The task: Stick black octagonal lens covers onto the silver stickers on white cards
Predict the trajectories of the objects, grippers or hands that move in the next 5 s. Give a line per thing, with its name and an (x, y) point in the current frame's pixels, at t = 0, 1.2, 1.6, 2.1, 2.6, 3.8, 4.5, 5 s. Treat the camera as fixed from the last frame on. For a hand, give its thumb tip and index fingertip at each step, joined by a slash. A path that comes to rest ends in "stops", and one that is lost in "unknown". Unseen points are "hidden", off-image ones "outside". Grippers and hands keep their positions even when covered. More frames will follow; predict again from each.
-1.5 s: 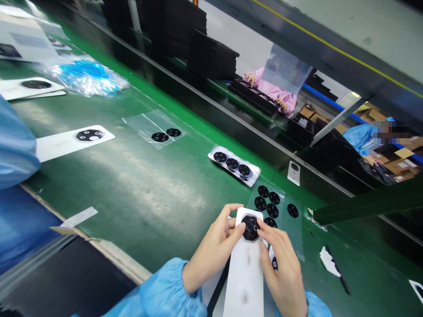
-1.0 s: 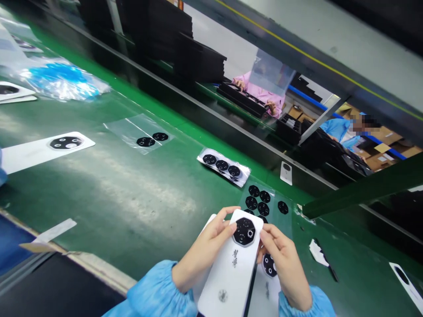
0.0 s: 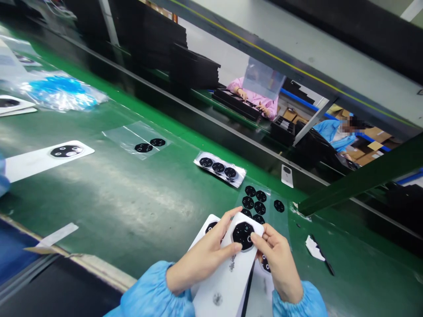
white card: (228, 269) (279, 168) (271, 173) stops
white card: (243, 301) (243, 301) (243, 301) (239, 274) (244, 277) (243, 275) (241, 253) (238, 242)
black octagonal lens cover: (279, 206) (279, 206) (279, 206) (280, 204) (281, 205) (291, 217) (277, 224) (272, 217)
left hand: (244, 242)/(241, 211) (236, 255)/(246, 233) (233, 259)/(247, 234) (239, 260)/(249, 220) (249, 257)/(247, 232) (241, 256)/(252, 234) (239, 239)/(246, 221) (240, 229)/(240, 214)
right hand: (251, 233)/(254, 242) (285, 174)/(283, 176) (270, 170)/(270, 170) (279, 202)/(279, 199) (279, 205)/(279, 200) (291, 224)/(293, 212) (282, 237)/(280, 222) (276, 233)/(275, 218)

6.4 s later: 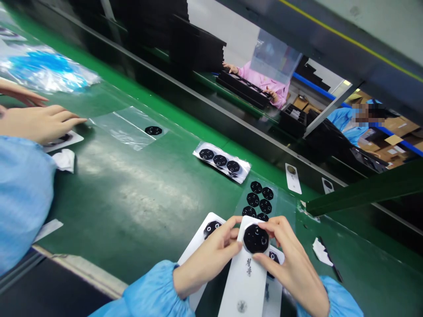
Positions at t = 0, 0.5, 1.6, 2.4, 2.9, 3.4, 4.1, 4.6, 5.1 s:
white card: (247, 269) (247, 269) (247, 270) (244, 273) (243, 273) (243, 274) (241, 273) stops
left hand: (247, 245)/(253, 224) (247, 245)/(253, 226) (248, 244)/(253, 223) (252, 231)/(252, 225) stops

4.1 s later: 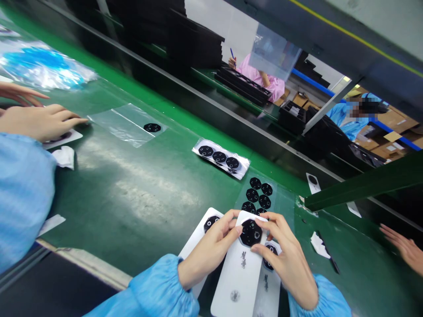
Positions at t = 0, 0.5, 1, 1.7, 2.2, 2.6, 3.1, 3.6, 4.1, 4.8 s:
left hand: (248, 225)/(249, 220) (246, 224)/(248, 219) (247, 225)/(248, 220) (245, 223)/(247, 220) (252, 236)/(247, 219) (255, 246)/(247, 218) (254, 245)/(248, 220) (254, 243)/(249, 227) (252, 229)/(244, 239) (255, 254)/(247, 241)
right hand: (257, 242)/(254, 225) (255, 243)/(254, 225) (254, 243)/(253, 225) (258, 236)/(254, 219) (258, 230)/(260, 244) (259, 230)/(259, 246) (254, 238)/(256, 244) (257, 235)/(258, 246) (255, 235)/(259, 251) (261, 227)/(262, 239)

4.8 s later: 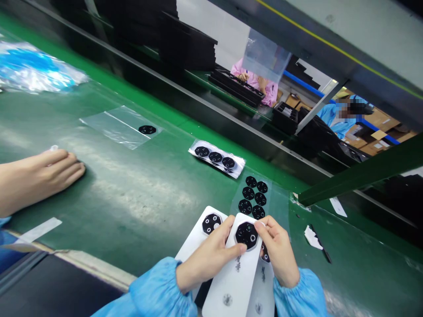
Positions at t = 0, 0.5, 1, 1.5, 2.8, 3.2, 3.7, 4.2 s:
white card: (194, 247) (194, 247) (194, 247) (203, 253) (218, 260) (221, 258) (222, 254) (223, 253)
left hand: (251, 246)/(244, 235) (235, 208)/(239, 208) (200, 226)/(220, 206) (210, 231)/(231, 200) (229, 220)/(230, 212) (229, 219)/(230, 211) stops
right hand: (256, 221)/(258, 232) (258, 239)/(262, 248) (284, 168)/(282, 169) (262, 215)/(262, 205) (261, 221)/(262, 208) (262, 220)/(258, 206) stops

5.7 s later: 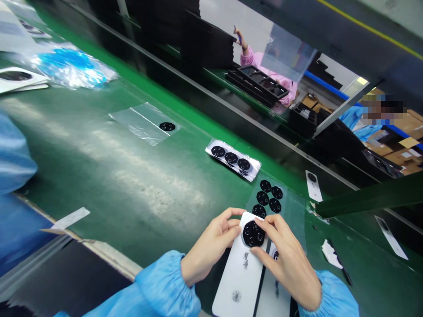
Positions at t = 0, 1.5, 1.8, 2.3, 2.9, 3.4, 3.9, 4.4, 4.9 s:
white card: hidden hidden hidden hidden hidden hidden (311, 206) (285, 161) (304, 173)
white card: (274, 291) (274, 291) (274, 291) (274, 291) (274, 291) (274, 291) (274, 291) (267, 287) (266, 284)
black octagonal lens cover: hidden hidden hidden hidden hidden hidden (308, 184) (285, 153) (307, 166)
left hand: (249, 225)/(248, 217) (254, 228)/(247, 218) (253, 227)/(246, 217) (260, 245)/(247, 209) (260, 244)/(254, 225) (265, 228)/(248, 235) (263, 229)/(264, 221) outside/(269, 289) outside/(279, 275)
right hand: (259, 244)/(253, 225) (257, 248)/(252, 221) (269, 230)/(267, 214) (264, 233)/(266, 244) (263, 232)/(261, 237) (265, 230)/(263, 239) (304, 205)/(301, 206) (290, 165)/(289, 165) (279, 212)/(278, 202)

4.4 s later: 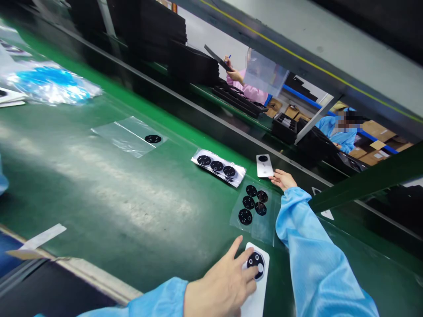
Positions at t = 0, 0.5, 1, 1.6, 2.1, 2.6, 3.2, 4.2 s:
white card: (264, 166) (273, 174) stops
white card: (254, 289) (251, 284) (249, 304) (252, 309) (238, 279) (235, 266) stops
black octagonal lens cover: (263, 158) (272, 168) stops
black octagonal lens cover: (260, 209) (262, 207) (262, 208) (263, 207) (264, 208) (267, 211) (266, 224) (261, 231)
left hand: outside/(256, 291) outside/(263, 274) (245, 312)/(268, 265) outside/(268, 255) (241, 250)/(238, 243) (238, 237)/(236, 233) stops
right hand: (273, 170)/(272, 170) (265, 215)/(264, 205) (259, 205)/(260, 201) (260, 213)/(261, 202) (263, 215)/(264, 203) (268, 217)/(267, 207) (269, 237)/(267, 219) (267, 246)/(264, 226)

